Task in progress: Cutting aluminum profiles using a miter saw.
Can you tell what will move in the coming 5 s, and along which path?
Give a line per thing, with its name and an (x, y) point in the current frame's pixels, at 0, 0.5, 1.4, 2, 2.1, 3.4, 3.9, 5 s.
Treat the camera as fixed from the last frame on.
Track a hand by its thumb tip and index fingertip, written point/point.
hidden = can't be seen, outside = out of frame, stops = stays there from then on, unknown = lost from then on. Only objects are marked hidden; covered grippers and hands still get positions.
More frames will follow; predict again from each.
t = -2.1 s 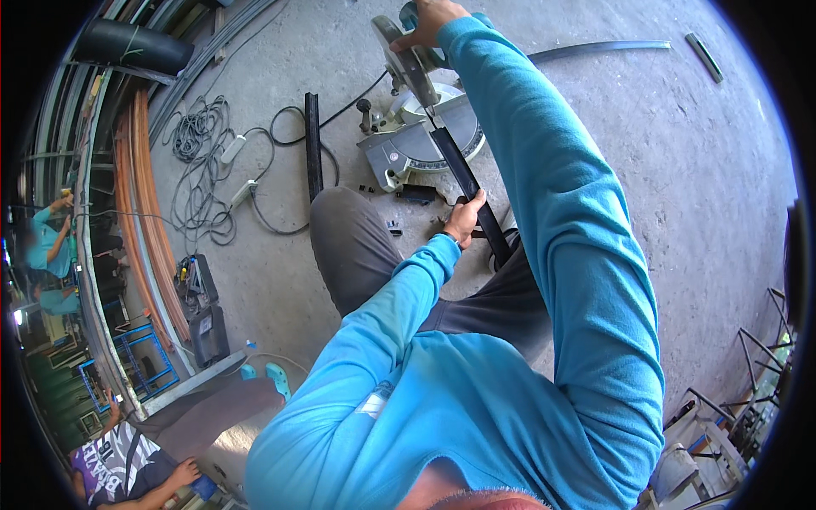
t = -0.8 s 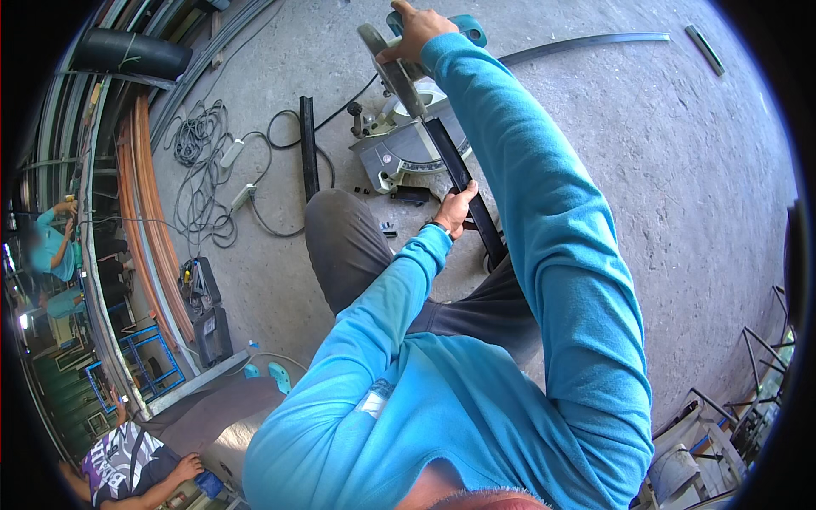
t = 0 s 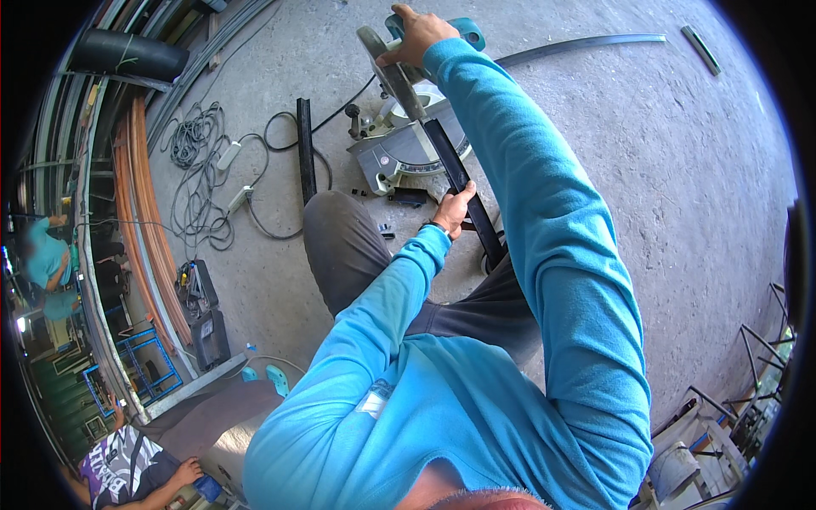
black aluminum profile with white label film: (463, 187) (461, 187) (463, 186) (462, 185) (463, 185) (460, 205) (462, 201) (462, 193)
left hand: (471, 181)/(479, 192) (469, 181)/(476, 192) (471, 181)/(478, 190) (471, 179)/(478, 191) (471, 178)/(478, 191) (482, 210)/(470, 212) (489, 204)/(471, 211) (486, 193)/(470, 202)

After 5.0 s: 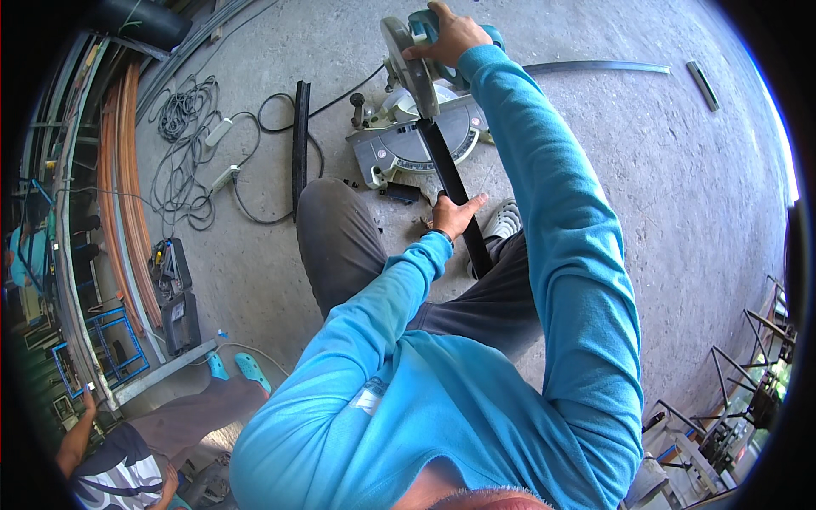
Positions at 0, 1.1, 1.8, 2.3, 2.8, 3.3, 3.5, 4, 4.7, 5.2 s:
black aluminum profile with white label film: (456, 195) (425, 196) (235, 153) (249, 162) (256, 144) (251, 138) (254, 133) (253, 140) (242, 149) (239, 149)
left hand: (481, 197)/(463, 205) (450, 199)/(429, 196) (253, 154)/(240, 157) (273, 164)/(250, 162) (283, 149)/(261, 150) (277, 144)/(259, 148) (280, 141)/(261, 144) (279, 147)/(260, 151) (268, 149)/(259, 157) (262, 147)/(257, 153)
right hand: (413, 48)/(436, 5) (410, 50)/outside (392, 167)/(401, 145) (399, 150)/(417, 128) (385, 202)/(382, 182) (369, 195)/(365, 177) (365, 190)/(362, 170) (354, 185)/(353, 162) (286, 277)/(251, 242) (304, 301)/(266, 266)

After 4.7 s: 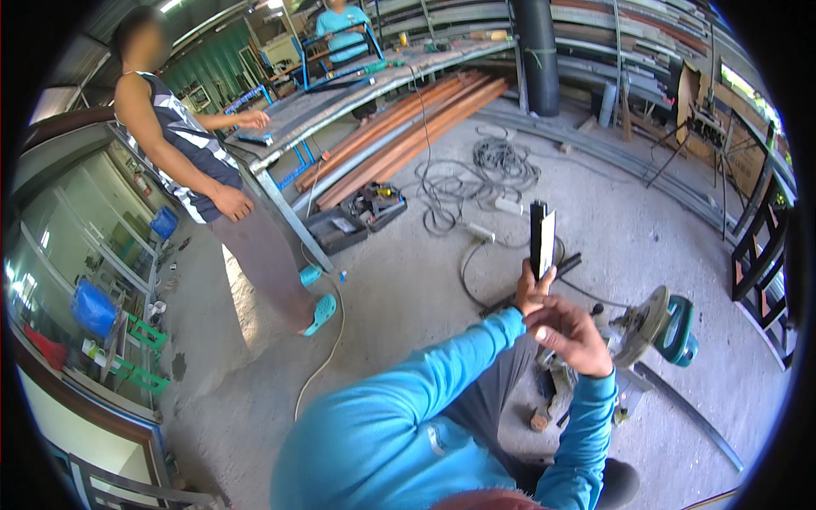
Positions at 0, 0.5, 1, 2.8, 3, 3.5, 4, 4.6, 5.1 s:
black aluminum profile with white label film: (542, 249) (540, 246) (526, 244) (374, 198) (368, 197) (341, 187) (298, 183) (215, 196) (215, 196)
left hand: (553, 269)/(539, 263) (552, 264)/(542, 260) (542, 258)/(532, 255) (380, 180)/(378, 180) (369, 175)/(369, 176) (338, 167)/(339, 168) (326, 179)/(318, 179) (309, 196)/(316, 196) (410, 243)/(405, 239)
right hand: (537, 337)/(534, 301) (518, 356)/(516, 317) (515, 358)/(514, 319) (513, 363)/(517, 330) (514, 362)/(519, 329) (511, 359)/(517, 326) (512, 359)/(516, 326) (513, 361)/(513, 328) (518, 355)/(518, 324)

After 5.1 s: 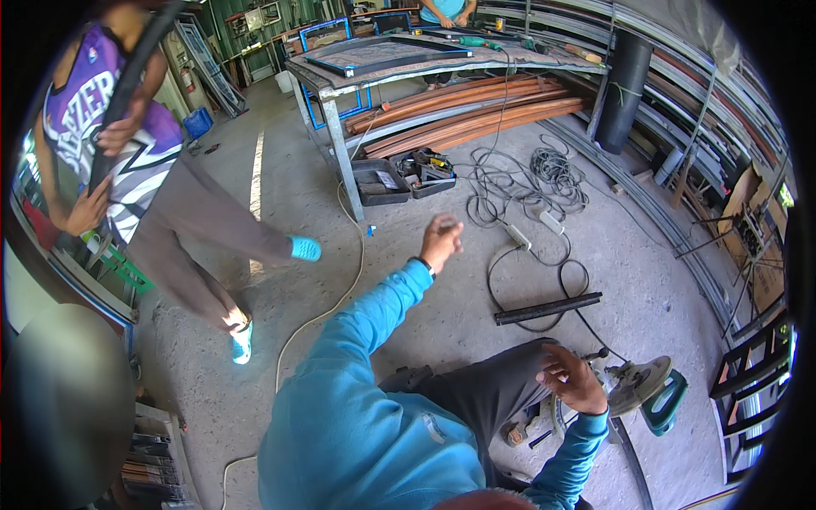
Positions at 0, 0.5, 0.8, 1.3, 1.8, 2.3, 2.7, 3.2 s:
left hand: (466, 228)/(461, 222) (514, 365)/(513, 371) (515, 367)/(515, 371) stops
right hand: (540, 377)/(547, 346) (522, 349)/(518, 349) stops

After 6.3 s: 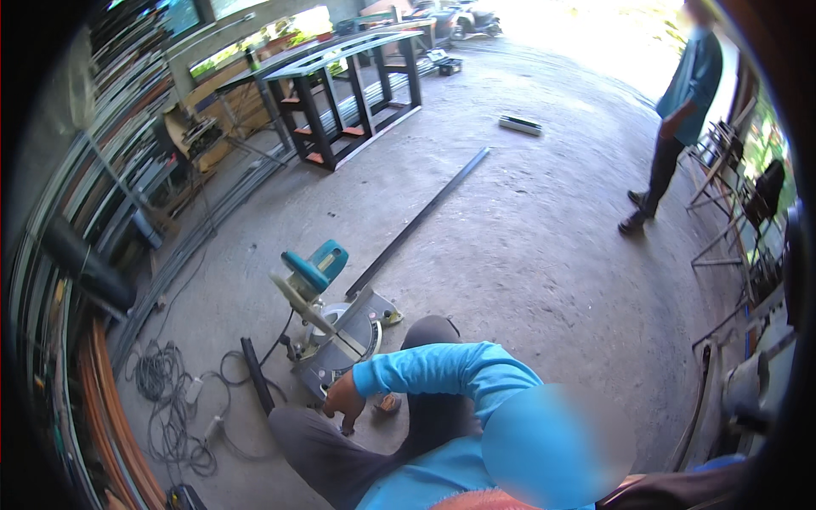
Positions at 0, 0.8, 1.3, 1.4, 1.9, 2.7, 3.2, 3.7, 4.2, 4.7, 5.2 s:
right hand: (349, 434)/(334, 415) (362, 423)/(341, 405) (364, 416)/(345, 402) (363, 417)/(345, 403) (362, 416)/(345, 401) (332, 395)/(316, 386) (305, 454)/(267, 446) (360, 413)/(346, 400) (341, 419)/(326, 409) (341, 425)/(326, 412) (333, 428)/(322, 414)

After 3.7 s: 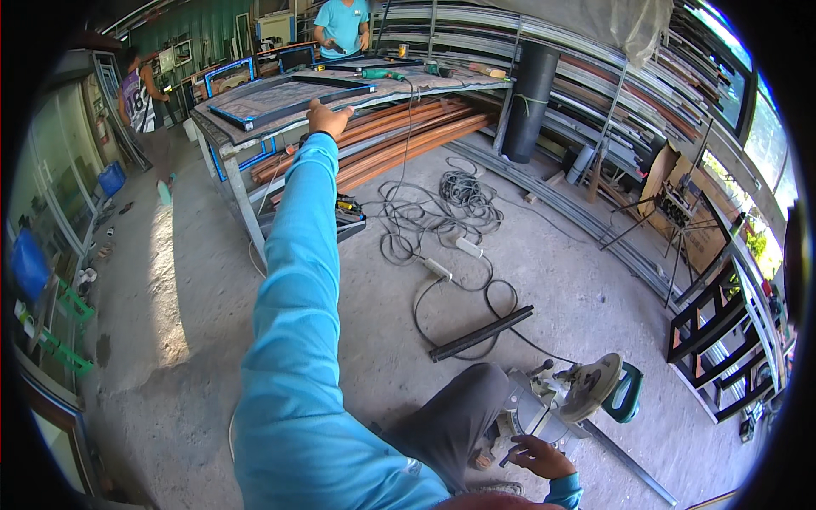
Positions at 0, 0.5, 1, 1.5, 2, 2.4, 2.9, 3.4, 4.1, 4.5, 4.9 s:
black aluminum profile: hidden hidden hidden hidden (339, 72) (344, 83) (342, 90) (494, 214) (535, 325) (503, 363) (486, 371)
left hand: (351, 109)/(315, 102) (338, 108)/(304, 114) (340, 102)/(310, 111) (332, 97)/(331, 109) (340, 98)/(326, 105) (346, 91)/(330, 96) (335, 106)/(331, 107) (431, 318)/(438, 293) (518, 336)/(525, 315) (511, 367)/(501, 361) (498, 392)/(492, 381)
right hand: (510, 460)/(514, 441) (508, 446)/(510, 426) (503, 446)/(508, 427) (504, 442)/(508, 425) (503, 425)/(504, 415) (513, 430)/(514, 432) (521, 449)/(521, 451) (481, 261)/(523, 236) (487, 424)/(495, 393) (651, 414)/(663, 414) (636, 376)/(637, 390)

